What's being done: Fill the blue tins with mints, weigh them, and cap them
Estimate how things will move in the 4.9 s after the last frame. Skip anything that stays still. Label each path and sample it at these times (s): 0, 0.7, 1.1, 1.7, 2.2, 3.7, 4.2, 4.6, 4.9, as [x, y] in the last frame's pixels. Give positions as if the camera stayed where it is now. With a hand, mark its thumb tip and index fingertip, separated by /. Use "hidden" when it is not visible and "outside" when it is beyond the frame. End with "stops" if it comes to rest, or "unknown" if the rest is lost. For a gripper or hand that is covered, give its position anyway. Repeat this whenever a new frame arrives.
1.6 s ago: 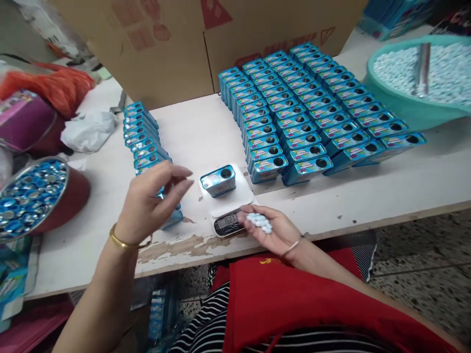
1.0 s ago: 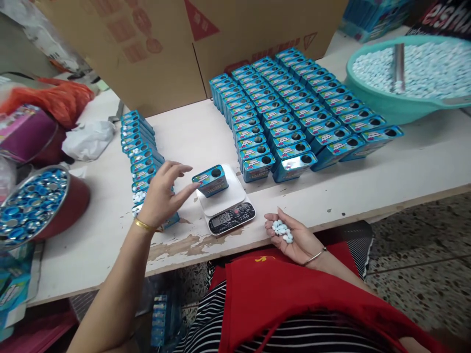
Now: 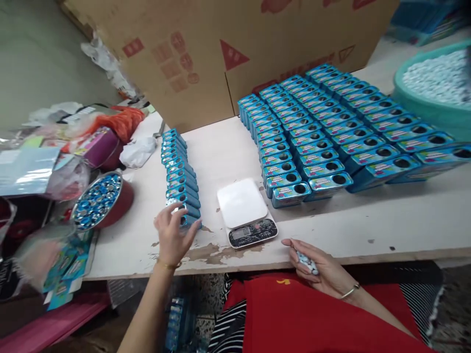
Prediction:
blue mint tin: [186, 221] [243, 193] [238, 192] [238, 192] [242, 192] [228, 205] [228, 205] [232, 197] [227, 112]
handful of pale blue mints: [307, 263] [307, 259] [302, 254] [287, 234] [265, 215] [260, 216] [264, 216] [283, 223] [289, 233]
left hand: [202, 220]/[196, 210] [246, 195]/[242, 195] [213, 198]/[210, 192] [226, 206]/[219, 191] [236, 201]/[249, 195] [227, 210]/[236, 203] [231, 211]/[237, 200] [239, 200]/[231, 193] [255, 231]/[251, 213]
right hand: [292, 243]/[285, 243] [293, 239]/[286, 241] [289, 236]/[282, 235] [280, 220]/[274, 216] [261, 199]/[254, 195] [254, 200]/[251, 197] [258, 201]/[256, 197] [279, 210]/[273, 205] [286, 220]/[279, 215]

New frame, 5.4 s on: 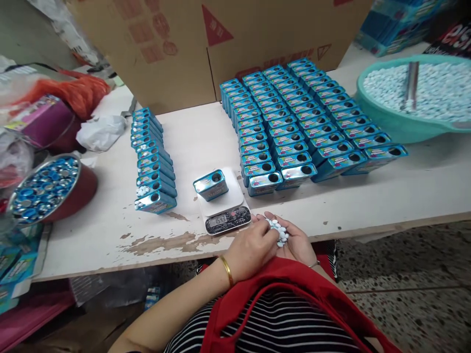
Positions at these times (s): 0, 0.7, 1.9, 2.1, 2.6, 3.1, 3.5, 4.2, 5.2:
blue mint tin: [155, 203] [155, 203] [155, 203] [155, 203] [172, 187] [216, 178] stops
handful of pale blue mints: [279, 232] [275, 222] [286, 220] [276, 227] [262, 227] [264, 226] [267, 225] [263, 223] [219, 208]
left hand: [278, 241]/[276, 241] [253, 206]/[258, 197] [190, 108]/[191, 101] [159, 182]/[155, 178] [173, 192]/[169, 196] [222, 180]/[218, 170] [164, 174]/[166, 166] [199, 185]/[205, 176] [211, 197]/[215, 192]
right hand: [272, 219]/[267, 213] [272, 211]/[269, 204] [279, 217]/[278, 206] [271, 222]/[267, 211] [257, 218]/[251, 213] [261, 214]/[253, 211] [264, 213]/[255, 208] [260, 211]/[251, 207] [214, 196]/[207, 194]

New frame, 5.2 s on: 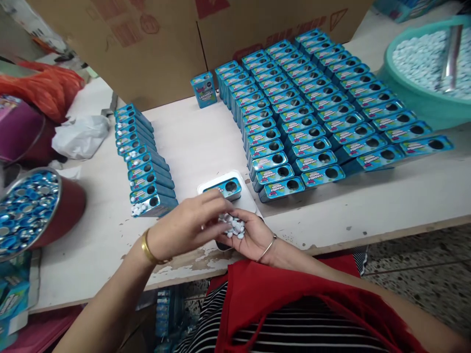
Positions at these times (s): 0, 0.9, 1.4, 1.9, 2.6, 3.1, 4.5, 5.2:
blue mint tin: [223, 190] [223, 190] [200, 119] [203, 88] [206, 93] stops
blue mint tin: [153, 206] [153, 206] [153, 206] [153, 206] [161, 210] [232, 192] [223, 193] [223, 193]
handful of pale blue mints: [234, 227] [294, 243] [293, 235] [304, 229] [296, 258] [298, 253] [265, 238] [240, 229]
left hand: [228, 223]/[232, 215] [198, 201]/[198, 193] [198, 121]/[198, 109] [200, 95]/[197, 80] [164, 212]/[162, 214] [237, 198]/[229, 197] [209, 209]/[214, 192] [212, 208]/[213, 205]
right hand: [226, 210]/[219, 211] [289, 227]/[279, 222] [283, 222]/[278, 217] [296, 221]/[292, 212] [285, 243]/[277, 236] [290, 237]/[281, 232] [259, 223]/[249, 223] [234, 216]/[224, 218]

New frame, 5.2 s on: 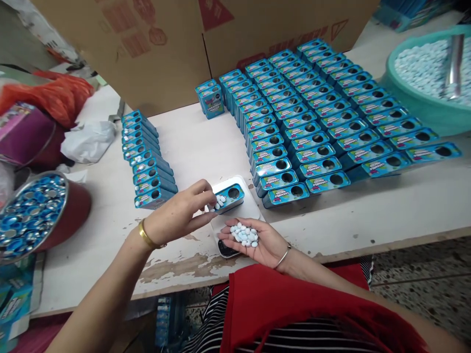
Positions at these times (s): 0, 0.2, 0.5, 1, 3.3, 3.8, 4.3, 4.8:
blue mint tin: [153, 198] [153, 198] [153, 198] hidden hidden [155, 203] [234, 206] [241, 195]
handful of pale blue mints: [244, 235] [239, 232] [232, 234] [300, 253] hidden [292, 256] [296, 259] [300, 251]
left hand: [216, 214]/[217, 211] [212, 213]/[214, 212] [222, 233]/[226, 229] [187, 204]/[190, 194] [198, 109]/[191, 89] [160, 212]/[156, 202] [237, 208]/[230, 207] [181, 199]/[177, 191]
right hand: [238, 221]/[229, 223] [233, 219]/[223, 221] [226, 218]/[215, 220] [291, 240]/[283, 235] unknown

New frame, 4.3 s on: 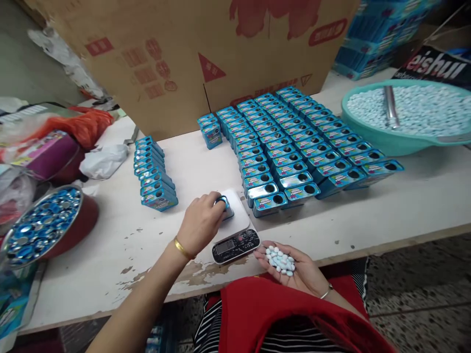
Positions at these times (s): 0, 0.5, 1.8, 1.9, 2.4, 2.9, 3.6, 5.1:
blue mint tin: [223, 208] [226, 196] [226, 196] [226, 196] [226, 196] [226, 196] [226, 196] [213, 131]
handful of pale blue mints: [280, 260] [283, 253] [254, 234] [254, 233] [256, 234] [252, 227] [286, 245] [294, 239]
left hand: [227, 211]/[222, 212] [182, 202]/[179, 196] [236, 212]/[242, 202] [243, 231]/[253, 219] [249, 233]/[251, 232] [229, 202]/[231, 201] [178, 202]/[173, 194] [212, 136]/[211, 130]
right hand: [272, 247]/[265, 243] [277, 242]/[269, 237] [250, 221]/[242, 218] [249, 220]/[243, 216] [250, 219]/[243, 212] [249, 215]/[241, 209] [283, 234]/[274, 225] [285, 227]/[281, 220]

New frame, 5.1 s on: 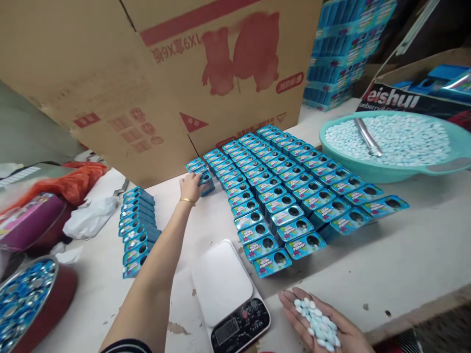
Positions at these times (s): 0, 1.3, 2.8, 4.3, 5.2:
blue mint tin: [204, 181] [208, 197] stops
blue mint tin: hidden [225, 276] [217, 283] stops
handful of pale blue mints: [318, 324] outside [271, 328] [311, 349] outside
left hand: [205, 184]/[203, 177] [233, 286]/[226, 279] [256, 334]/[265, 311] [159, 309]/[166, 298] [214, 283]/[217, 274]
right hand: [303, 301]/[295, 291] [307, 333]/[292, 324] [258, 293]/[252, 294] [298, 315]/[281, 301] [296, 324]/[278, 311]

